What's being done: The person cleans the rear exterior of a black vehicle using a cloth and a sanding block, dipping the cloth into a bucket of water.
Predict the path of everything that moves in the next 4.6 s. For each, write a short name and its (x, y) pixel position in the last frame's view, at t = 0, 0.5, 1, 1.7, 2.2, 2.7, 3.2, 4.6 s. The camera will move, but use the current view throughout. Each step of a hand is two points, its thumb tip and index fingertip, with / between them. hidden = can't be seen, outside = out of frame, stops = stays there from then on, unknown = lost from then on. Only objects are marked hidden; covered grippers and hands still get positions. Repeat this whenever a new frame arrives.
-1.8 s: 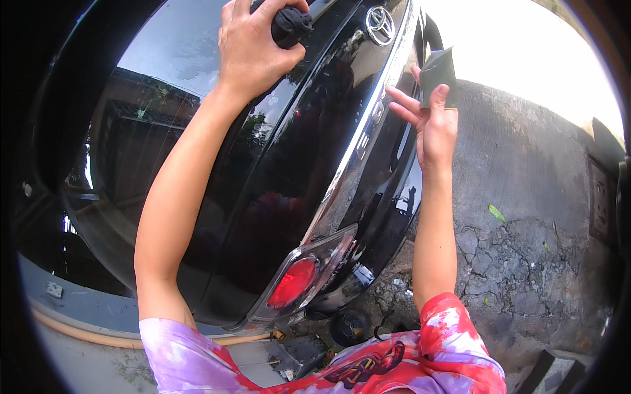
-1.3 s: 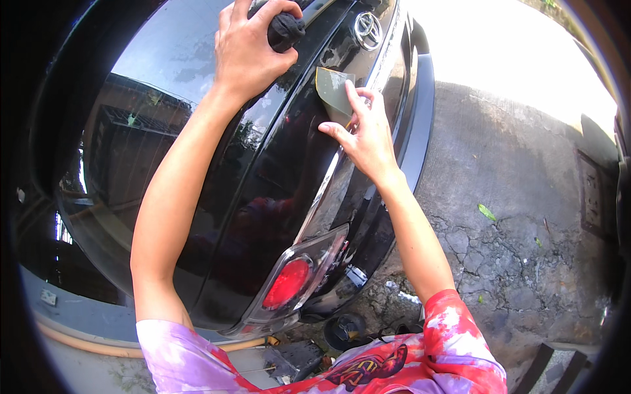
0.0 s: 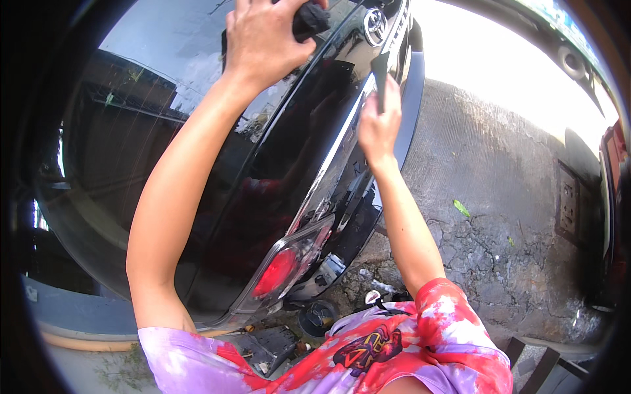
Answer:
dark cloth: (308, 20) (273, 36) (285, 29) (288, 29) (289, 35) (296, 37) (296, 34) (280, 39)
grey sanding pad with yellow edge: (381, 77) (308, 117) (363, 53) (345, 49) (272, 163) (282, 150) (304, 111) (315, 92)
left hand: (302, 32)/(319, 3) (276, 50)/(293, 21) (287, 47)/(303, 19) (291, 47)/(307, 17) (291, 46)/(307, 17) (293, 46)/(309, 16) (303, 37)/(308, 10) (281, 53)/(295, 24)
right hand: (374, 93)/(381, 71) (302, 132)/(325, 95) (344, 71)/(366, 61) (326, 69)/(357, 42) (289, 178)/(281, 135) (291, 184)/(283, 136) (302, 162)/(304, 109) (308, 127)/(324, 80)

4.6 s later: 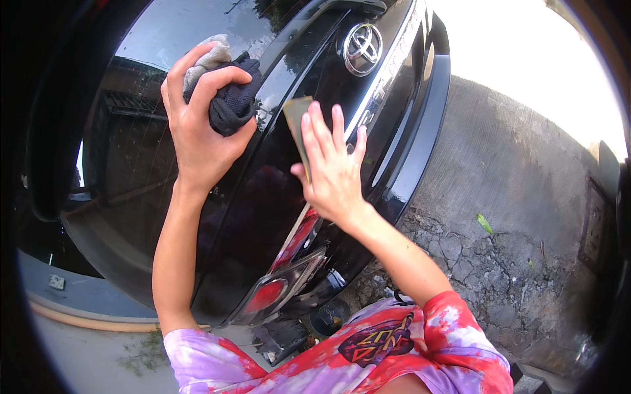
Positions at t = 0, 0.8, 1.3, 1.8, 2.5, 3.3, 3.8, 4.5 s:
dark cloth: (233, 97) (238, 92) (363, 42) (301, 220) (431, 235) (197, 111) (202, 96) (227, 92)
grey sanding pad with yellow edge: (300, 130) (305, 165) (461, 207) (460, 195) (435, 195) (302, 139) (246, 251) (247, 200)
left hand: (241, 107)/(243, 77) (247, 102)/(243, 87) (341, 45)/(363, 25) (295, 220)/(310, 210) (454, 254)/(432, 231) outside/(171, 8) (190, 97)/(182, 73) (204, 69)/(202, 54)
right hand: (294, 168)/(308, 117) (314, 191)/(324, 144) (464, 216)/(455, 199) (462, 203)/(471, 180) (452, 215)/(436, 188) (283, 168)/(308, 129) (244, 263)/(231, 228) (238, 235)/(243, 188)

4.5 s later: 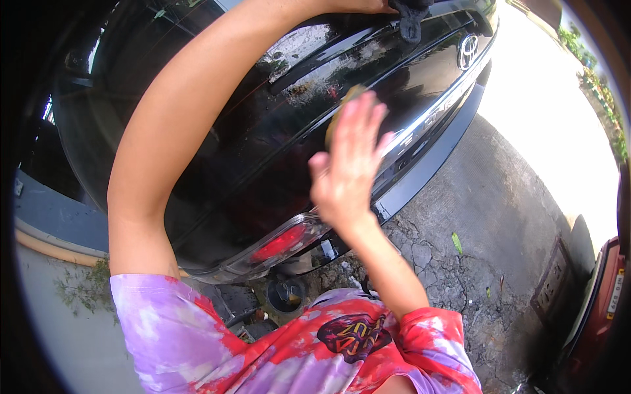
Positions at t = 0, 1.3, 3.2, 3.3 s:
dark cloth: (409, 14) (395, 8) hidden hidden
grey sanding pad with yellow edge: (345, 113) (356, 124) (376, 132) (410, 118)
left hand: outside (405, 2)/outside outside outside
right hand: (306, 149)/(350, 100) (324, 158)/(348, 107) (318, 173)/(367, 135) (332, 163)/(378, 128)

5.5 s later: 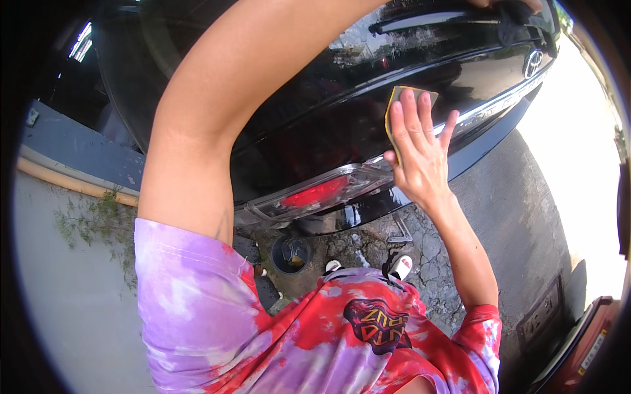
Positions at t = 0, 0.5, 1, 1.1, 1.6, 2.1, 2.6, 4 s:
dark cloth: hidden hidden hidden (513, 31) (516, 18) outside outside (487, 2)
grey sanding pad with yellow edge: (408, 116) (297, 147) (301, 152) (499, 69) (523, 78) (446, 96) (486, 61) (429, 96)
right hand: (386, 147)/(389, 101) (294, 188)/(273, 148) (327, 177)/(288, 155) (429, 99)/(444, 57) (510, 70)/(530, 70) (404, 105)/(451, 89) (463, 72)/(488, 60) (389, 119)/(437, 91)

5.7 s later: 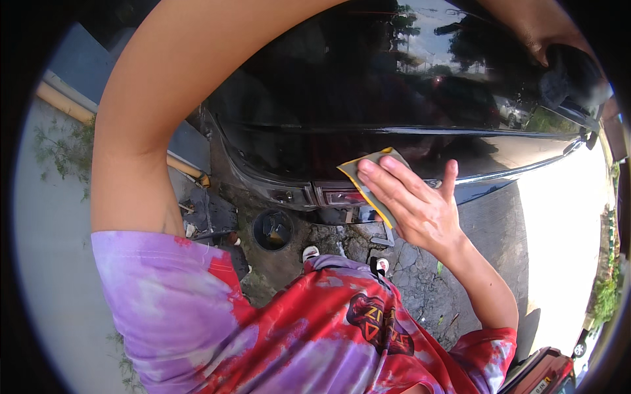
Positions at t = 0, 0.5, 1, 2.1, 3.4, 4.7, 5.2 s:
dark cloth: hidden hidden (530, 105) (591, 119) (600, 116) (433, 220) (242, 311)
grey sanding pad with yellow edge: (375, 179) (320, 170) (264, 160) (555, 155) (462, 169) (422, 239) (336, 248)
right hand: (384, 194)/(356, 163) (324, 188)/(295, 153) (295, 188)/(264, 155) (558, 165)/(562, 162) (516, 176)/(526, 160) (441, 247)/(442, 239) (328, 250)/(329, 244)

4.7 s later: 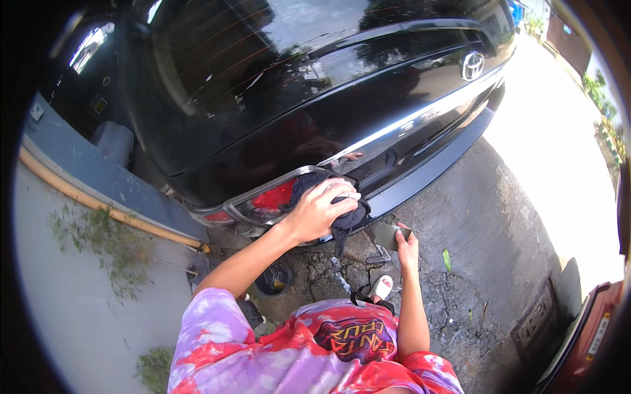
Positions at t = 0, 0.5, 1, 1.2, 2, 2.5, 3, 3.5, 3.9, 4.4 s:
dark cloth: (333, 202) (248, 349) (257, 375) (266, 378) (281, 310) (257, 287) (258, 308) (273, 310) (202, 175) (329, 143)
grey sanding pad with yellow edge: (389, 235) (324, 275) (273, 284) (273, 284) (273, 284) hidden hidden hidden hidden hidden
left hand: (341, 217)/(349, 205) (256, 348)/(247, 352) (262, 373)/(255, 378) (268, 373)/(264, 379) (272, 322)/(269, 316) (240, 281)/(248, 281) (248, 264)/(251, 265) (259, 301)/(273, 279) (231, 126)/(182, 138) (334, 166)/(324, 142)
right hand: (397, 232)/(396, 225) (310, 277)/(310, 271) (270, 295)/(276, 283) (286, 304)/(286, 296) (290, 292)/(285, 291) (254, 269)/(248, 270) (269, 291)/(263, 290) (269, 338)/(268, 298) (399, 330)/(409, 313) (364, 315)/(366, 303)

